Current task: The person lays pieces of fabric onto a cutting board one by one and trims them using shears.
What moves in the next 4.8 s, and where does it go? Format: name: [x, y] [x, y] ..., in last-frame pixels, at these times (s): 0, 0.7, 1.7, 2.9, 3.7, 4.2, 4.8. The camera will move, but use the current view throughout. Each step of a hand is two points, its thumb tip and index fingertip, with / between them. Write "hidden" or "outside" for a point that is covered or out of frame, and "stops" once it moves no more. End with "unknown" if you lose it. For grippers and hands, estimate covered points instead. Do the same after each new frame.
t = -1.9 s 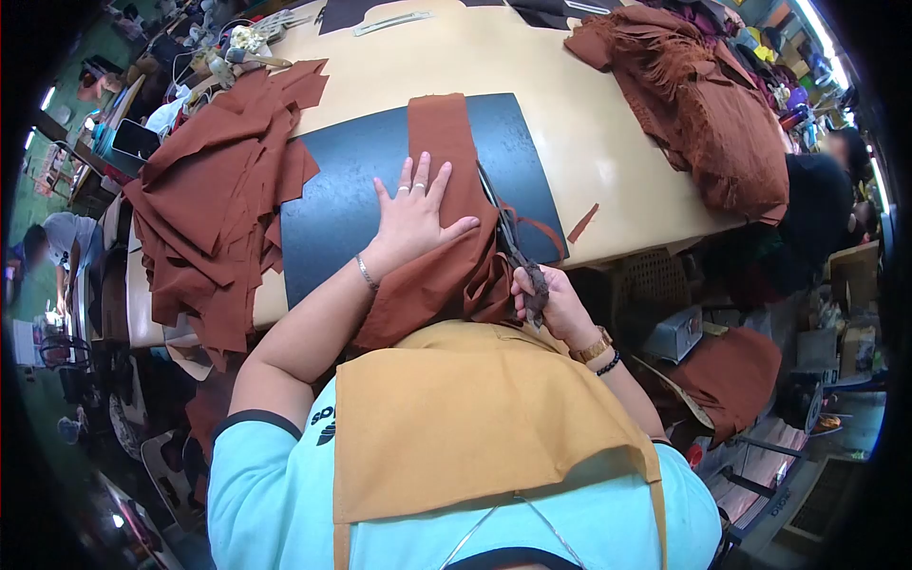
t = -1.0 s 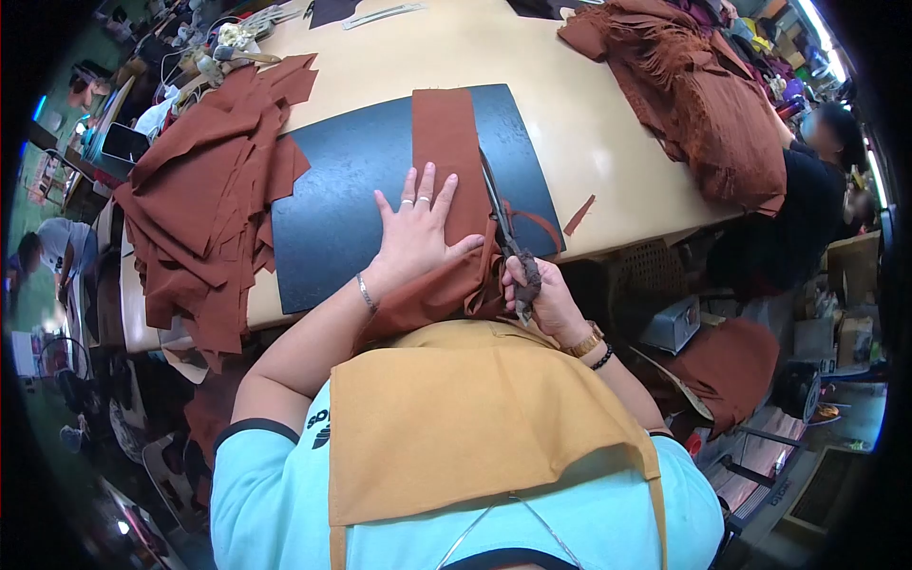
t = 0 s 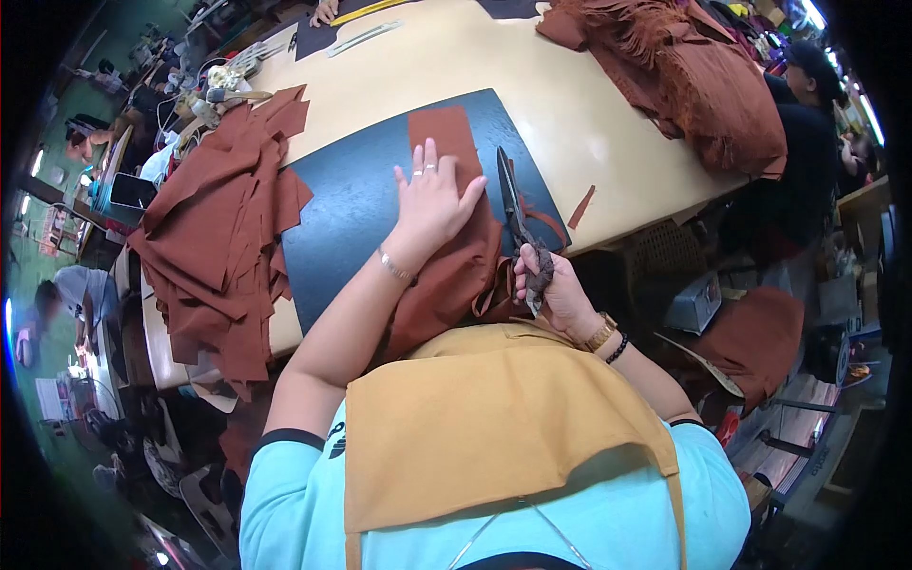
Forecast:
large metal shears: [522, 232] [567, 274] [564, 275] [545, 261] [547, 242] [576, 185] [636, 130]
rust-brown fabric panel: [453, 254] [435, 284] hidden [432, 291] [433, 286] [394, 263] [381, 231]
left hand: [482, 189]/[448, 150] [408, 277]/[450, 252] unknown
right hand: [527, 246]/[522, 268] [599, 294]/[594, 316] [581, 306]/[593, 315] [558, 287]/[567, 297] [562, 264]/[572, 277] [601, 199]/[600, 214] [632, 155]/[625, 161]

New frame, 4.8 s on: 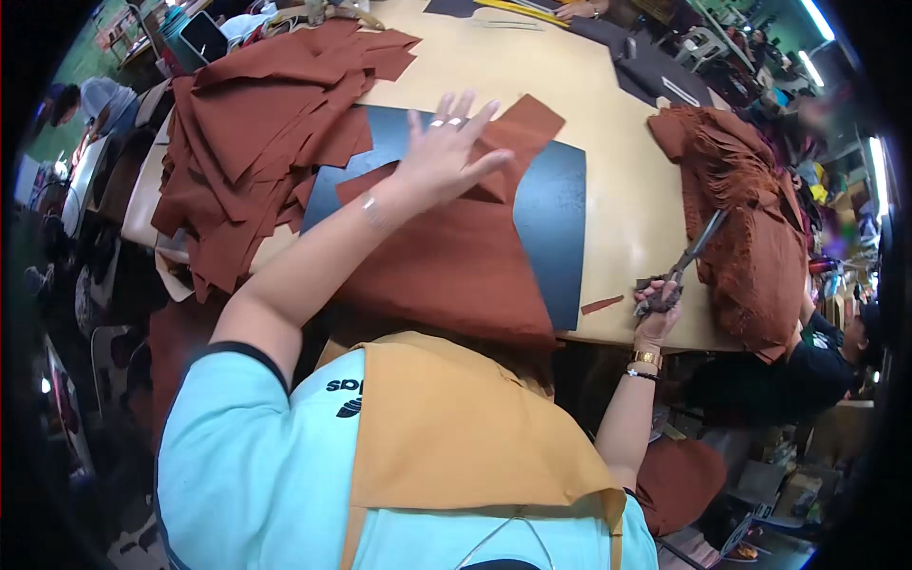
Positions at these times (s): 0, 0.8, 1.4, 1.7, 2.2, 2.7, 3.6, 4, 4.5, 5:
rust-brown fabric panel: [449, 249] [424, 250] [228, 180] [224, 169] [238, 141] [226, 170] stops
rust-brown fabric panel: [680, 480] [680, 480] [680, 480] [680, 480] [680, 480] [676, 485] [717, 469] [619, 164] [450, 201] [483, 226]
left hand: [502, 165]/[484, 105] [393, 240]/[380, 228] [182, 68]/[165, 58] [258, 151]/[232, 127] [261, 108]/[241, 90] [430, 238]/[439, 203] [433, 241]/[442, 207] [367, 192]/[364, 155] [404, 193]/[416, 154] [428, 275]/[428, 207]
right hand: [667, 283]/[657, 284] [669, 278]/[658, 279] [667, 276]/[657, 279] [670, 284]/[674, 295] [577, 366]/[588, 344] [642, 491]/[646, 491] [747, 467]/[744, 465] [518, 234]/[518, 232] [482, 317]/[473, 305] [644, 293]/[644, 291]

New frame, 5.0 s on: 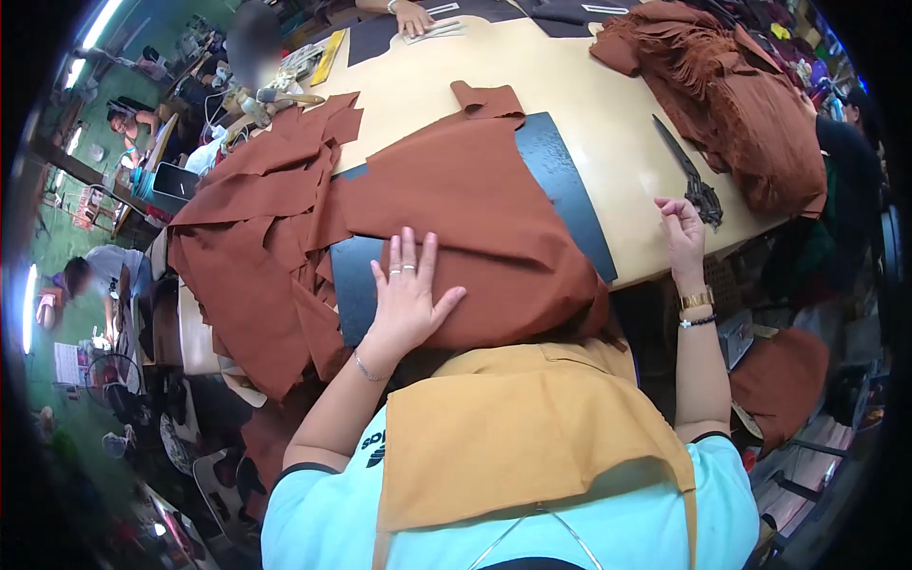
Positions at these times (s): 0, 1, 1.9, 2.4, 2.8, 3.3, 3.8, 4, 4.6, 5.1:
large metal shears: [691, 175] [691, 175] [691, 179] [686, 231] [616, 307] [604, 298] [604, 298] [607, 305] [603, 296] [601, 284]
rust-brown fabric panel: [470, 228] [444, 207] [422, 215] [371, 230] [380, 225] [408, 220] [413, 216] [413, 213] [412, 204] [421, 199]
left hand: [460, 291]/[431, 233] [382, 240]/[351, 195] [403, 236]/[383, 189] [558, 274]/[563, 228] [534, 219]/[540, 195] [543, 256]/[544, 214] [544, 259]/[545, 213] unknown
right hand: [663, 212]/[662, 210] [673, 205]/[679, 193] [702, 204]/[708, 197] [683, 245]/[681, 260] [650, 330]/[632, 342] [624, 314]/[604, 334] [610, 315]/[605, 332] [613, 324]/[610, 338] [606, 317]/[600, 326] [602, 302]/[598, 319]

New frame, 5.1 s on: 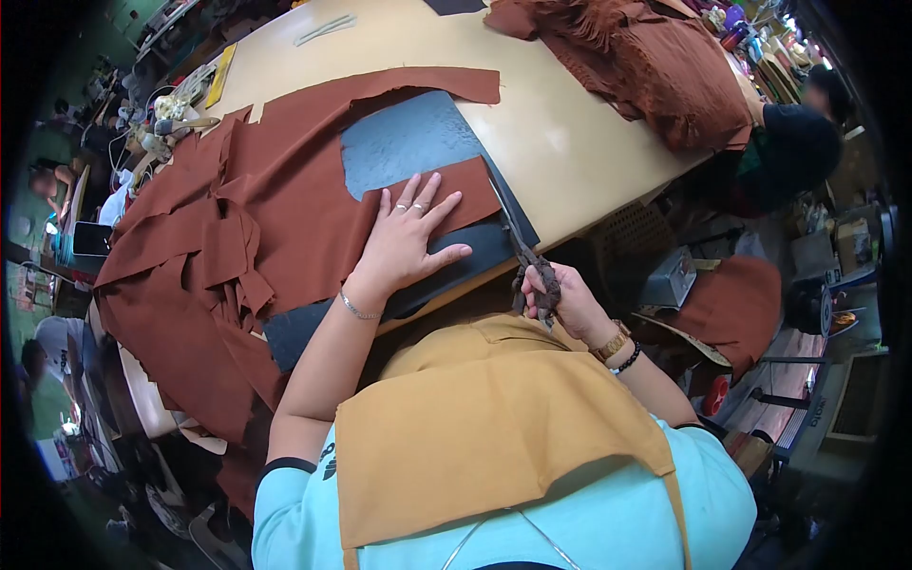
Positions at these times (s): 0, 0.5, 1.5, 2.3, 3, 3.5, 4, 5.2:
large metal shears: [523, 251] [519, 245] [591, 226] [541, 267] [517, 267] [518, 274] [509, 285] [501, 287]
rust-brown fabric panel: [306, 202] [307, 195] [307, 182] [301, 173] [311, 182] [317, 191] [327, 197] [330, 189]
right hand: [527, 269]/[527, 287] [525, 269]/[523, 282] [606, 234]/[585, 253] [568, 294]/[572, 303] [547, 293]/[552, 301] [557, 295]/[558, 302] [545, 307]/[551, 313] [525, 306]/[535, 316]

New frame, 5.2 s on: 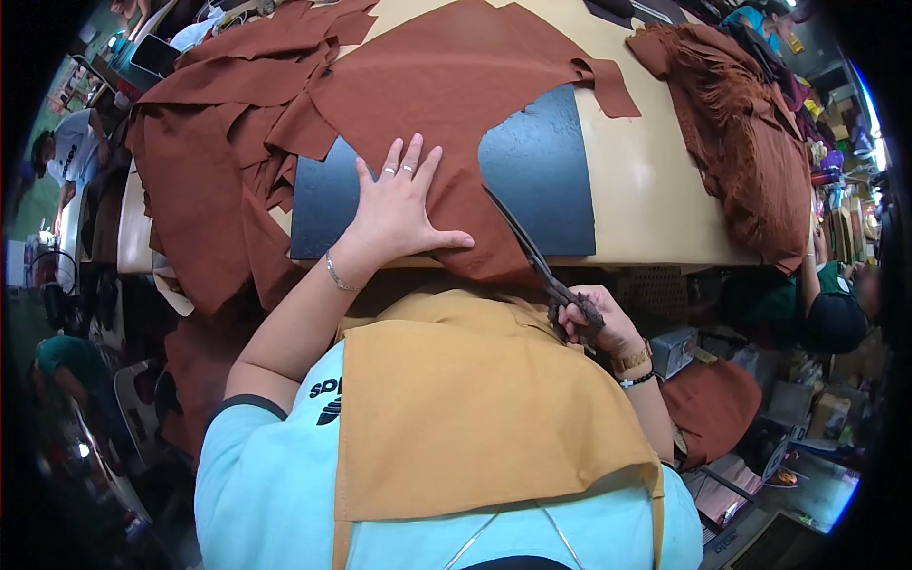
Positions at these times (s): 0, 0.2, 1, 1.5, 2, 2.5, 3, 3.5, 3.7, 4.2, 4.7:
large metal shears: [549, 278] [539, 267] [541, 270] [537, 262] [534, 255] [537, 253] [538, 253] [548, 260] [544, 249] stops
rust-brown fabric panel: [435, 107] [436, 107] [440, 106] [443, 106] [446, 99] [448, 99] [455, 103] [453, 103] [457, 99] [442, 105] [432, 115]
right hand: [563, 306]/[564, 319] [556, 293]/[557, 309] [556, 296]/[556, 310] [554, 293]/[554, 307] [553, 281]/[549, 298] [554, 281]/[549, 298] [553, 282]/[548, 295] [560, 284]/[554, 299] [555, 271]/[549, 291] stops

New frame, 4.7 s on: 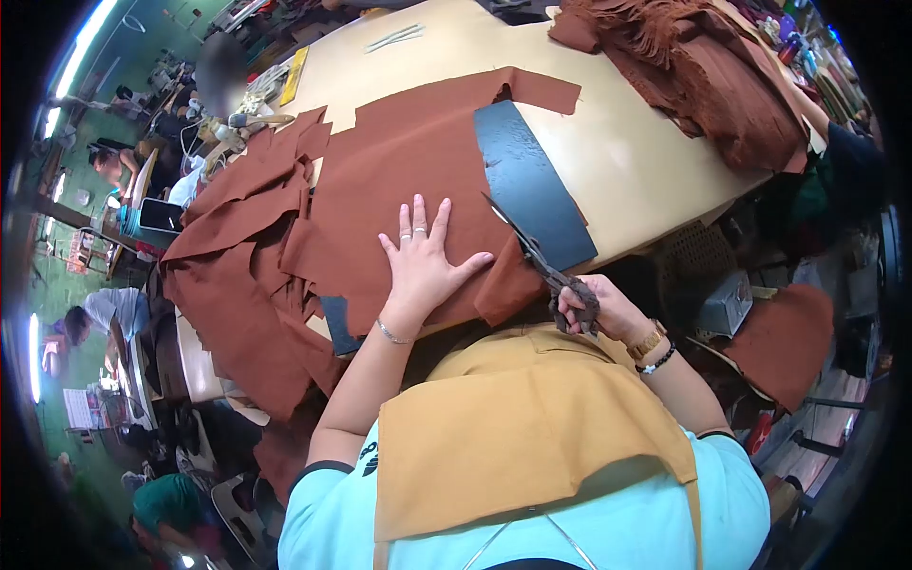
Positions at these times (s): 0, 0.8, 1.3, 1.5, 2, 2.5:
rust-brown fabric panel: [402, 197] hidden hidden hidden [408, 227] [415, 234]

